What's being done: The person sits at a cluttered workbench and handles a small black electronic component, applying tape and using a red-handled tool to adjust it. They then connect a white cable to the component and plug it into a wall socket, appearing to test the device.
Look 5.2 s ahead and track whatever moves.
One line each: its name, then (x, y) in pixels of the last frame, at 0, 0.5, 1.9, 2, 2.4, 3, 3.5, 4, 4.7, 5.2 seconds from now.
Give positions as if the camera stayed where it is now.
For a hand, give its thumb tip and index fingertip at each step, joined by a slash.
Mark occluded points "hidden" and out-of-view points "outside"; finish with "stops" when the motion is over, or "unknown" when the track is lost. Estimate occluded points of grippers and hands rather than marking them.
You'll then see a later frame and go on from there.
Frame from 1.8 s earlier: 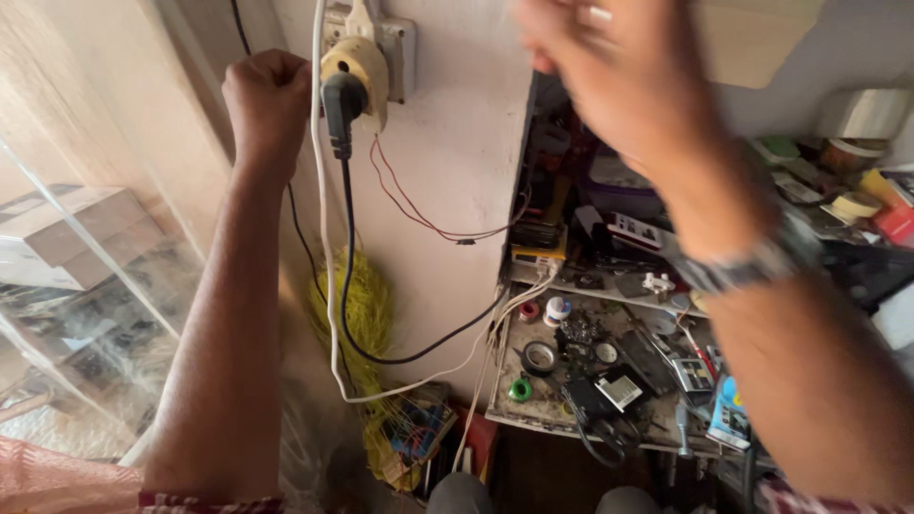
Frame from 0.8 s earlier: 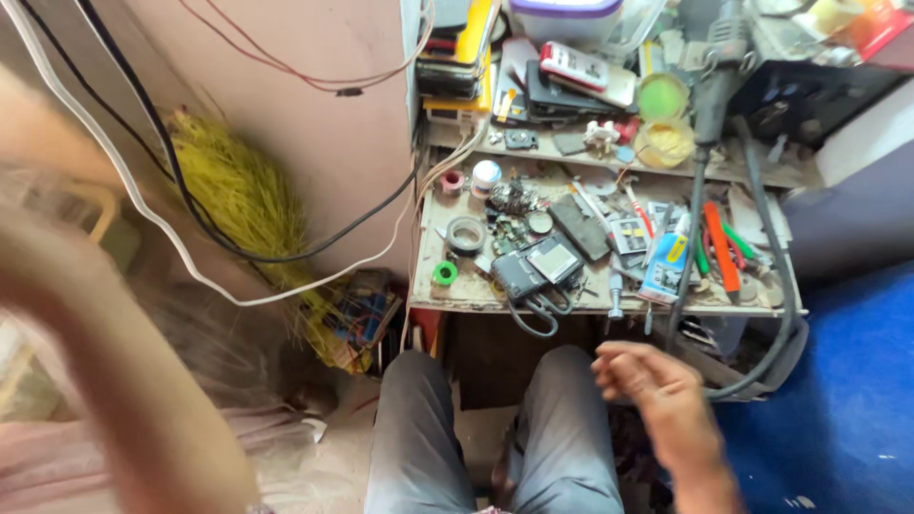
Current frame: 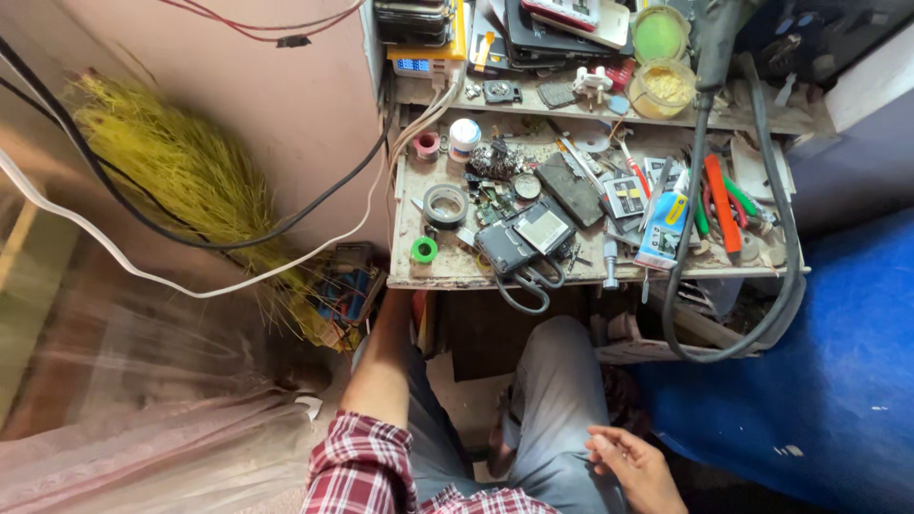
white charging cable with stripped wires: (391, 243) (373, 286) (488, 414) (516, 388) (461, 418) (579, 416) (581, 389) (598, 392) (537, 390) (533, 392)
small flat phone battery: (543, 227) (543, 227) (543, 227) (543, 227) (543, 227) (543, 227) (534, 258) (523, 296) (499, 401) (502, 411)
left hand: (433, 246)/(427, 243) (386, 293)/(386, 288) (378, 351)/(355, 321) (458, 383)/(448, 354) (551, 393)/(554, 395) (582, 311)/(574, 273) (559, 223)/(544, 225) (522, 302)/(510, 260) (499, 399)/(497, 377) (499, 405)/(506, 395)
right hand: (598, 437)/(588, 427) (548, 423)/(540, 413) (553, 399)/(532, 392) (532, 415)/(513, 409) (543, 423)/(520, 419) (629, 408)/(593, 395) (632, 405)/(614, 398) (624, 404)/(611, 390) (597, 418)/(588, 415) (604, 421)/(592, 420)

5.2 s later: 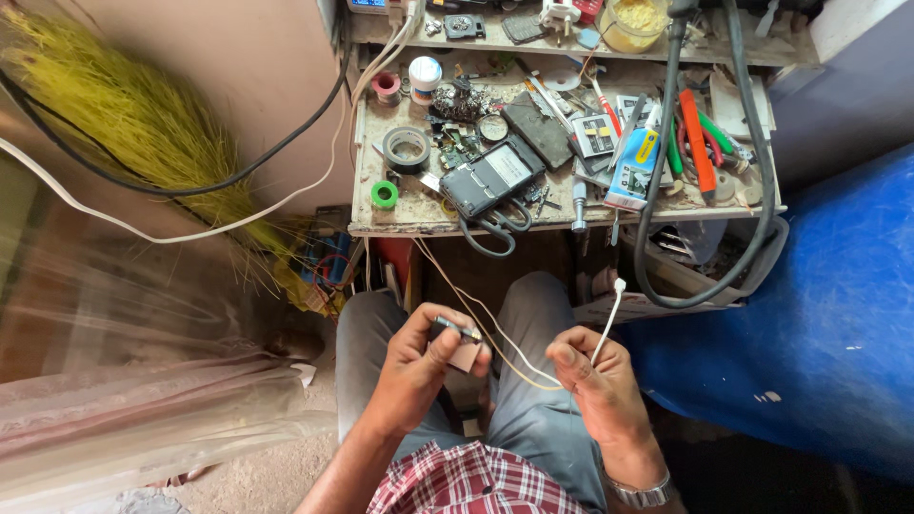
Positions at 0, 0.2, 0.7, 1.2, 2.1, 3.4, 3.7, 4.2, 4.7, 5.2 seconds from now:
white charging cable with stripped wires: (471, 307) (456, 300) (457, 299) (446, 303) (474, 310) (448, 311) (442, 309) (422, 302) (460, 307) (443, 310)
small flat phone battery: (458, 343) (459, 347) (471, 356) (473, 355) (423, 346) (435, 363) (437, 364) (435, 340) (455, 370) (456, 368)
left hand: (455, 335)/(463, 328) (463, 361)/(463, 343) (477, 369)/(473, 349) (480, 367)/(465, 338) (417, 334)/(452, 312) (469, 353)/(465, 354) (468, 353)/(467, 355) (454, 354)/(461, 317) (444, 365)/(475, 335) (439, 389)/(473, 320)
right hand: (563, 351)/(553, 353) (531, 374)/(524, 356) (493, 370)/(489, 356) (494, 370)/(490, 357) (533, 354)/(523, 368) (506, 362)/(499, 361) (502, 369)/(495, 365) (515, 363)/(510, 362) (518, 362)/(515, 359) (497, 383)/(492, 379)

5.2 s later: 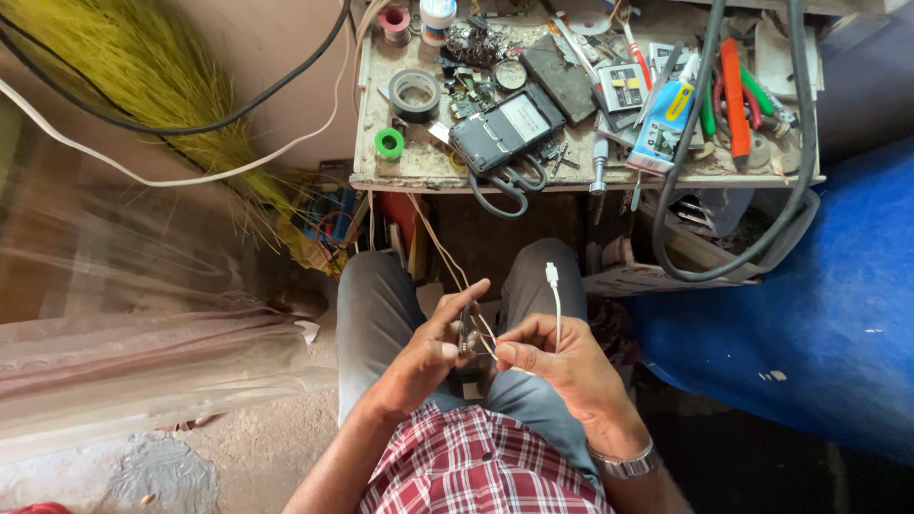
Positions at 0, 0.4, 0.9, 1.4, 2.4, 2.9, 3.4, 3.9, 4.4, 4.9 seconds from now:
left hand: (449, 353)/(486, 285) (451, 365)/(486, 286) (453, 368)/(488, 288) (447, 365)/(491, 292) (447, 372)/(491, 297) stops

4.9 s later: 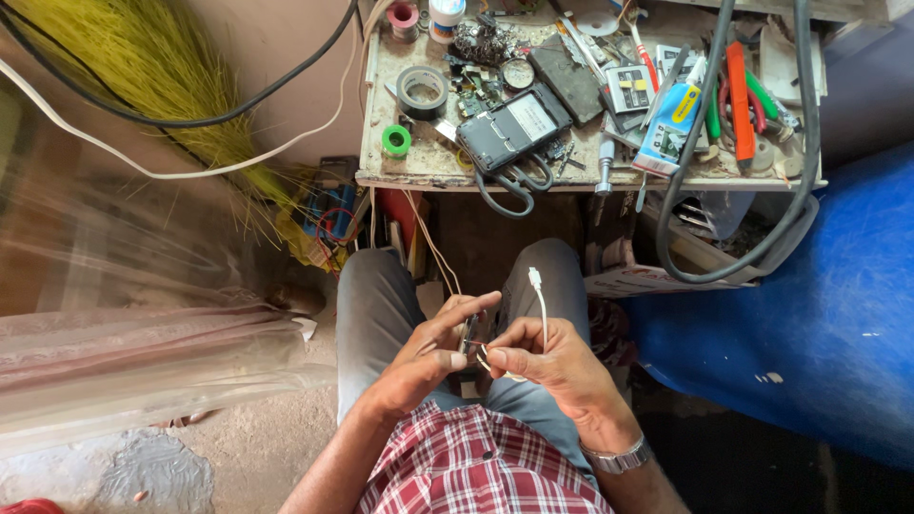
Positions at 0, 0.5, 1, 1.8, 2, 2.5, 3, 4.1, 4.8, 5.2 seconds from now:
white charging cable with stripped wires: (446, 271) (444, 271) (444, 271) (445, 271) (444, 271) (474, 265) (475, 264) (477, 254) (428, 244) (413, 243)
small flat phone battery: (467, 336) (465, 335) (465, 337) (466, 337) (466, 338) (462, 336) (467, 341) (464, 336) (464, 324) (426, 311)
left hand: (454, 367)/(498, 298) (449, 361)/(495, 299) (450, 365)/(497, 298) (453, 366)/(498, 300) (455, 368)/(498, 302) (461, 367)/(490, 301) (471, 381)/(493, 301) (468, 375)/(490, 302) (467, 355)/(483, 292) (441, 324)/(443, 276)
right hand: (497, 354)/(495, 354) (496, 356)/(495, 354) (497, 354)/(494, 353) (496, 353)/(493, 353) (496, 354)/(492, 352) (505, 365)/(494, 362) (507, 377)/(501, 377) (497, 374)/(495, 372) (520, 313)/(529, 296) (530, 309)/(536, 296)

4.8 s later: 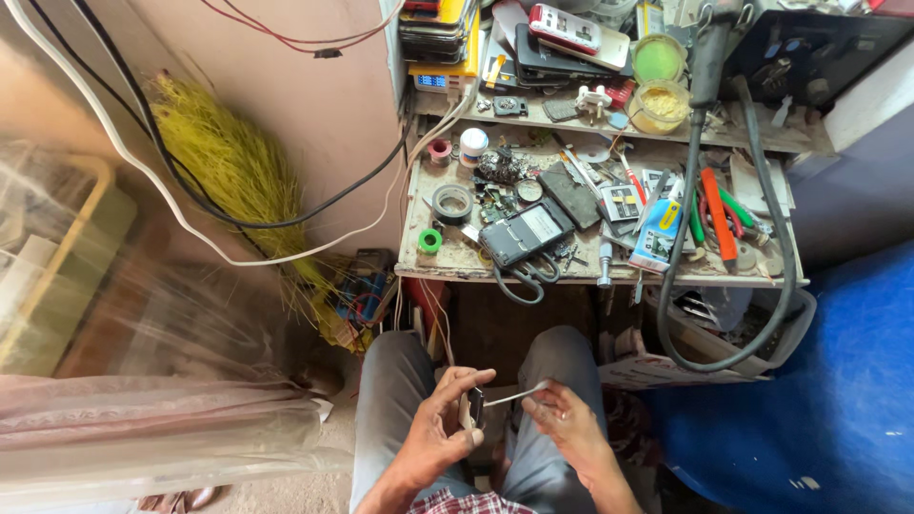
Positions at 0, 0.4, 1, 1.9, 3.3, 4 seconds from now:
white charging cable with stripped wires: (444, 331) (431, 330) (425, 328) (425, 326) (431, 317) (432, 315)
small flat phone battery: (474, 407) (439, 395) (437, 400) (434, 392) (440, 379) (443, 377)
left hand: (476, 438)/(492, 377) (452, 409)/(456, 362) (449, 412)/(451, 369) (449, 404)/(450, 359) (447, 393)/(448, 354) (448, 391)/(450, 353)
right hand: (529, 403)/(538, 387) (539, 401)/(545, 388) (566, 401)/(567, 393) (535, 375)/(537, 367) (575, 359)/(577, 354) (574, 359)/(575, 354)

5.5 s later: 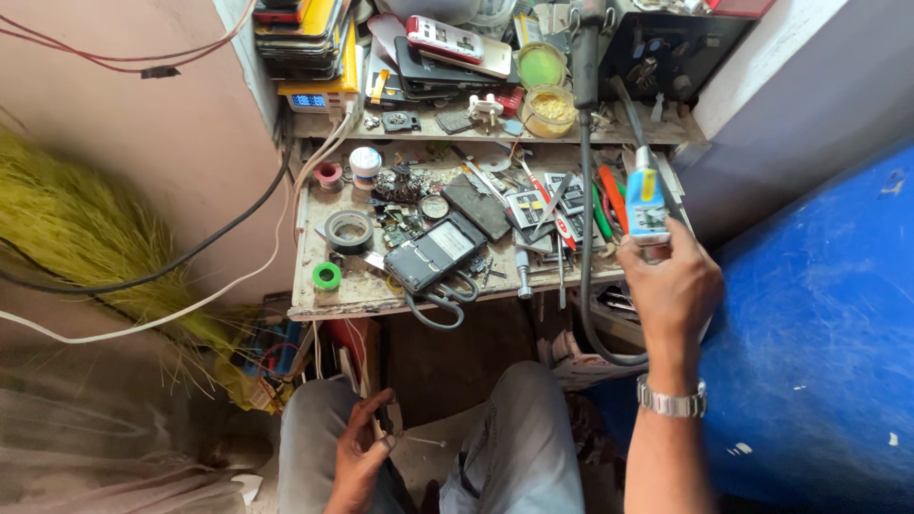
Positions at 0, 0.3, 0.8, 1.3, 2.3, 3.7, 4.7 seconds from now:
white charging cable with stripped wires: (361, 357) (366, 355) (366, 356) (367, 364) (373, 383) (365, 369) (366, 366)
small flat phone battery: (386, 423) (388, 419) (389, 422) (388, 428) (374, 462) (385, 438) (385, 437)
blue glue tube pack: (647, 204) (616, 208) stops
left hand: (390, 439)/(387, 395) (392, 437)/(390, 393) (393, 438)/(391, 395) (395, 447)/(392, 399) (369, 491)/(386, 416) (382, 456)/(389, 403) (382, 456)/(389, 403)
right hand: (625, 238)/(657, 219) (611, 236)/(647, 207) (537, 405)/(537, 404) (520, 427)/(518, 420) (529, 428)/(528, 422) stops

